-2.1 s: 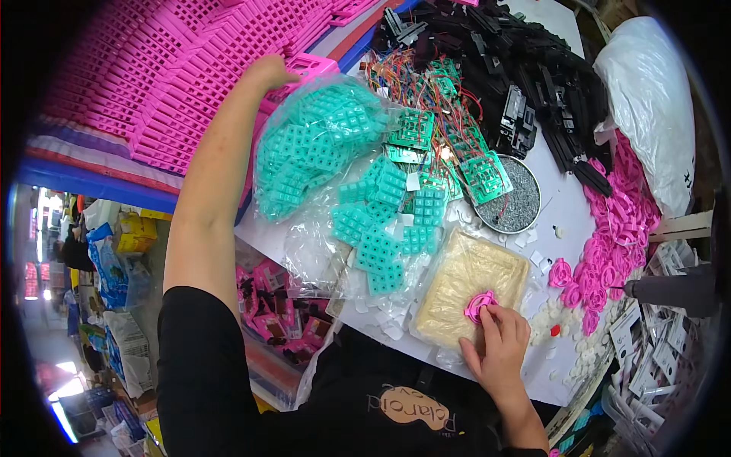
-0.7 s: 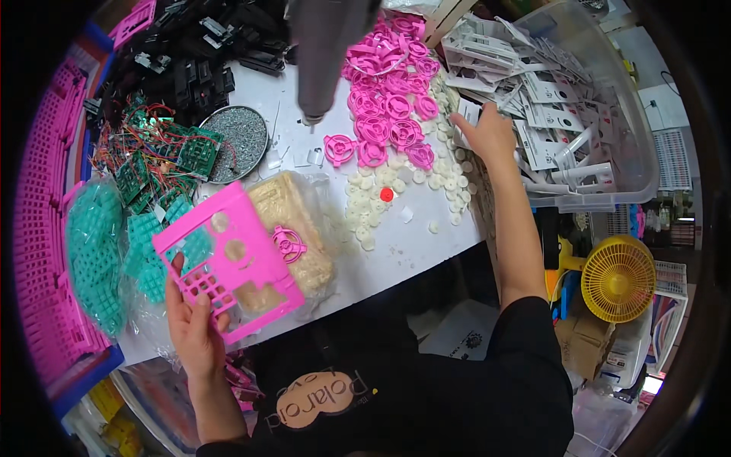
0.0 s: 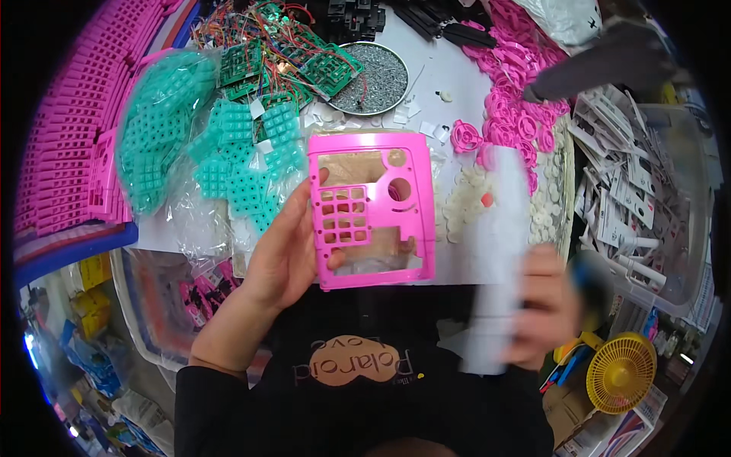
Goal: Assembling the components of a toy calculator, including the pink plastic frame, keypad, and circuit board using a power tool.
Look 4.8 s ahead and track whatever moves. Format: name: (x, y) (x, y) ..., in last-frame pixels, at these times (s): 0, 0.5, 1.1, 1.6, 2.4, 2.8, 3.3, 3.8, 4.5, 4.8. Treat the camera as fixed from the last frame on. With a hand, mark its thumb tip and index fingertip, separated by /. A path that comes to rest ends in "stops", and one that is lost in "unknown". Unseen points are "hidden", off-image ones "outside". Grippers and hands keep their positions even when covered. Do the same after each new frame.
pink plastic calculator frame: (371, 210) (355, 214) (342, 216) (336, 216) (324, 221) (306, 205) (292, 205) (288, 209) (312, 234) (327, 238)
white printed faceplate: (498, 260) (328, 214) (322, 230) (324, 232) (312, 236) (294, 224) (280, 225) (264, 233) (305, 257) (322, 259)
left hand: (296, 198)/(333, 171) (295, 225)/(263, 163) (282, 243)/(262, 170) (285, 252)/(260, 181) (276, 256)/(252, 189) (258, 243)/(229, 179) (243, 250)/(203, 187) (238, 239)/(199, 181) (237, 222)/(242, 196) (265, 242)/(263, 202)
right hand: (485, 344)/(502, 324) (372, 226)/(370, 174) (378, 208)/(352, 183) (347, 247)/(341, 190) (331, 245)/(321, 196) (335, 284)/(321, 224) (341, 305)/(321, 228) (327, 325)/(314, 244) (348, 254)/(357, 210) (375, 234)/(366, 208)

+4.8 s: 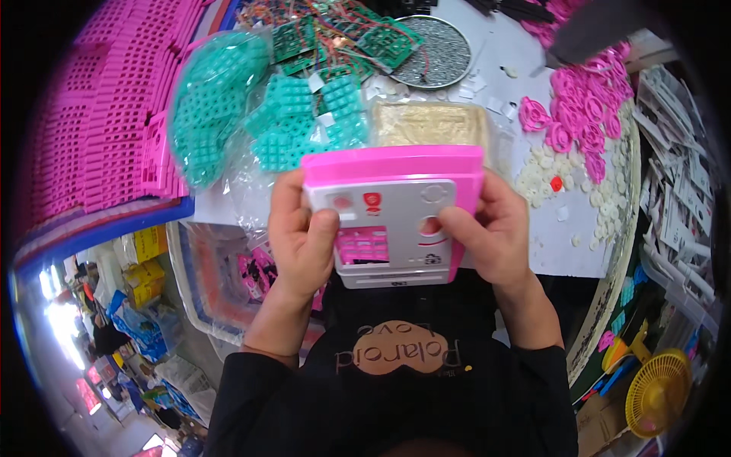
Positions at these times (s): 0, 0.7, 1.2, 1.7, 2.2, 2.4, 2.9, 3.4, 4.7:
pink plastic calculator frame: (393, 210) (415, 170) (451, 195) (431, 179) (430, 165) stops
white printed faceplate: (386, 232) (404, 181) (416, 155) (425, 135) (426, 124) stops
left hand: (326, 211)/(325, 172) (332, 178)/(362, 188) (373, 185)/(378, 157) (361, 197)/(394, 177) (371, 185)/(394, 171) (409, 193)/(428, 171) (410, 206)/(439, 185) (429, 197)/(438, 177) (433, 203)/(449, 183)
right hand: (443, 209)/(434, 181) (452, 178)/(458, 132) (481, 191)/(478, 159) (491, 198)/(470, 167) (491, 196)/(467, 156) (492, 195)/(468, 156) (504, 208)/(497, 171) (517, 160)/(516, 149) (482, 190)/(488, 182)

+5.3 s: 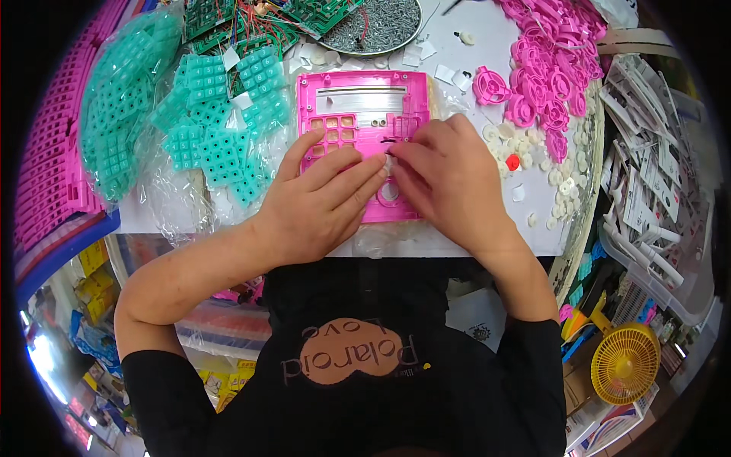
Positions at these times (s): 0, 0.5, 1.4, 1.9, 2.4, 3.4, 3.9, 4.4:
white printed faceplate: (361, 101) (363, 100) (363, 99) (363, 100) (363, 100) (363, 100) (366, 100) (377, 99)
grey electric screwdriver: (658, 60) (658, 60) (658, 60) (658, 60) (585, 28) (602, 245) (569, 170) (524, 173)
left hand: (352, 206)/(380, 174) (359, 207)/(381, 175) (354, 206)/(375, 183) (404, 28)/(401, 16) (419, 14)/(398, 15) (388, 184)/(383, 177) (379, 202)/(385, 173) (389, 193)/(386, 178)
right hand: (405, 168)/(407, 157) (399, 163)/(401, 153) (395, 163)/(393, 152) unknown

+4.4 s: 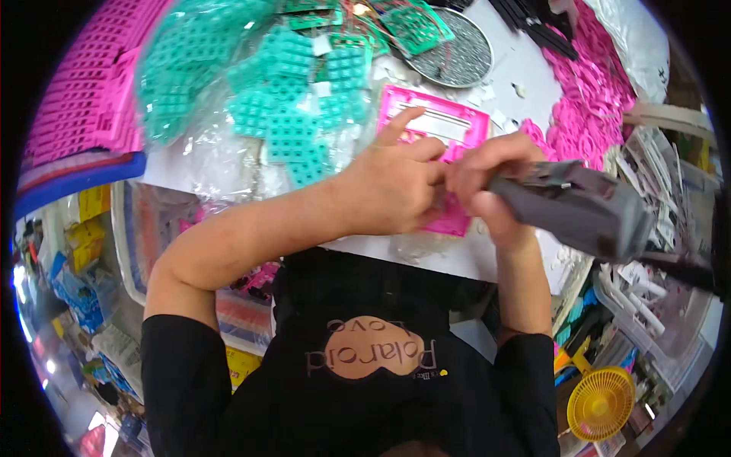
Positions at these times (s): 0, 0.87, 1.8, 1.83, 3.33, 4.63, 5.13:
grey electric screwdriver: (565, 208) (665, 106) stops
teal rubber keypad: hidden (327, 208) (400, 154) stops
brown-backed circuit board with wires: hidden hidden hidden hidden (217, 90) (222, 172) (377, 311)
left hand: (430, 209)/(431, 195) (304, 201)/(304, 205) (318, 122)/(325, 71) (325, 104)/(334, 58) (206, 122)/(183, 89) (202, 189)/(196, 152) (350, 305)/(356, 299)
right hand: (476, 192)/(486, 161) (406, 206)/(421, 166) (405, 150)/(414, 127) (408, 153)/(417, 129) (269, 69)/(277, 65) (286, 214)/(267, 171) (417, 318)/(399, 311)

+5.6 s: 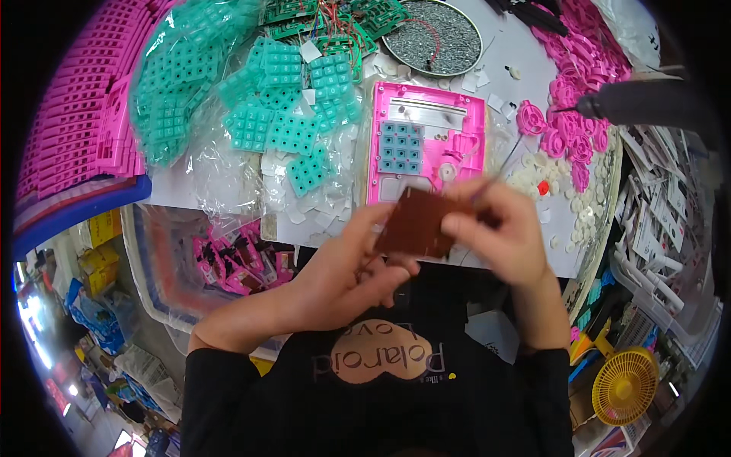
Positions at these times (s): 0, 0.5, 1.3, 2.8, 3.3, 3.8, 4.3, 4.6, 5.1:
grey electric screwdriver: (651, 103) (651, 103) (651, 103) (639, 41) (647, 221) (630, 247) (633, 252) (620, 189) (581, 102)
brown-backed circuit board with wires: (420, 224) (413, 154) (404, 146) (408, 148) stops
left hand: (394, 276)/(399, 212) (397, 271)/(412, 213) (386, 223)/(401, 174) (455, 17)/(439, 13) (422, 210)/(427, 200) (421, 216)/(427, 205) (427, 218)/(430, 208) (420, 214)/(426, 202) (401, 190)/(397, 188)
right hand: (447, 233)/(442, 207) (428, 146)/(422, 124) (432, 146)/(435, 96) unknown

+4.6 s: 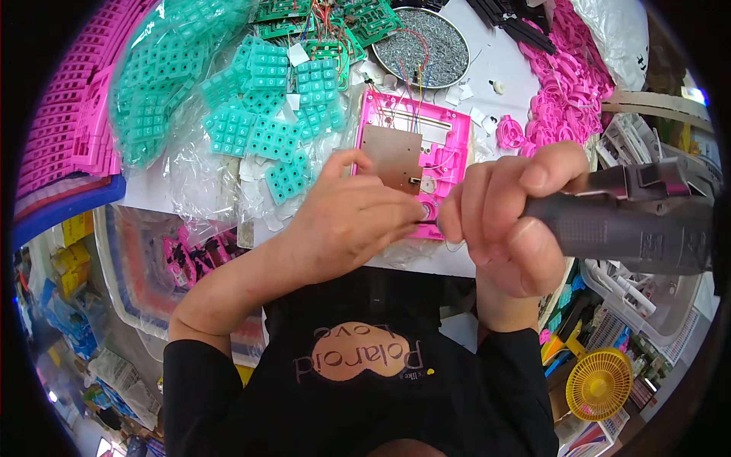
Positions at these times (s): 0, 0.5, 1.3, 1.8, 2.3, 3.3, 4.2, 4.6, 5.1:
grey electric screwdriver: (605, 223) (572, 131) (624, 219) (626, 218) (575, 144) (612, 214) (555, 140) (525, 109) (577, 201)
left hand: (400, 225)/(408, 214) (380, 198)/(377, 197) (408, 187)/(397, 192) (404, 200)/(391, 207) (382, 188)/(380, 183) (417, 179)/(416, 165) (458, 25)/(450, 29) (333, 67)/(324, 59) (375, 183)/(372, 179)
right hand: (514, 232)/(535, 156) (447, 115)/(465, 84) (578, 205)/(599, 118) (585, 215)/(602, 130) (439, 117)/(458, 99) (540, 214)/(551, 143) (403, 123)/(421, 81) (361, 116)/(380, 103) (473, 183)/(480, 101)

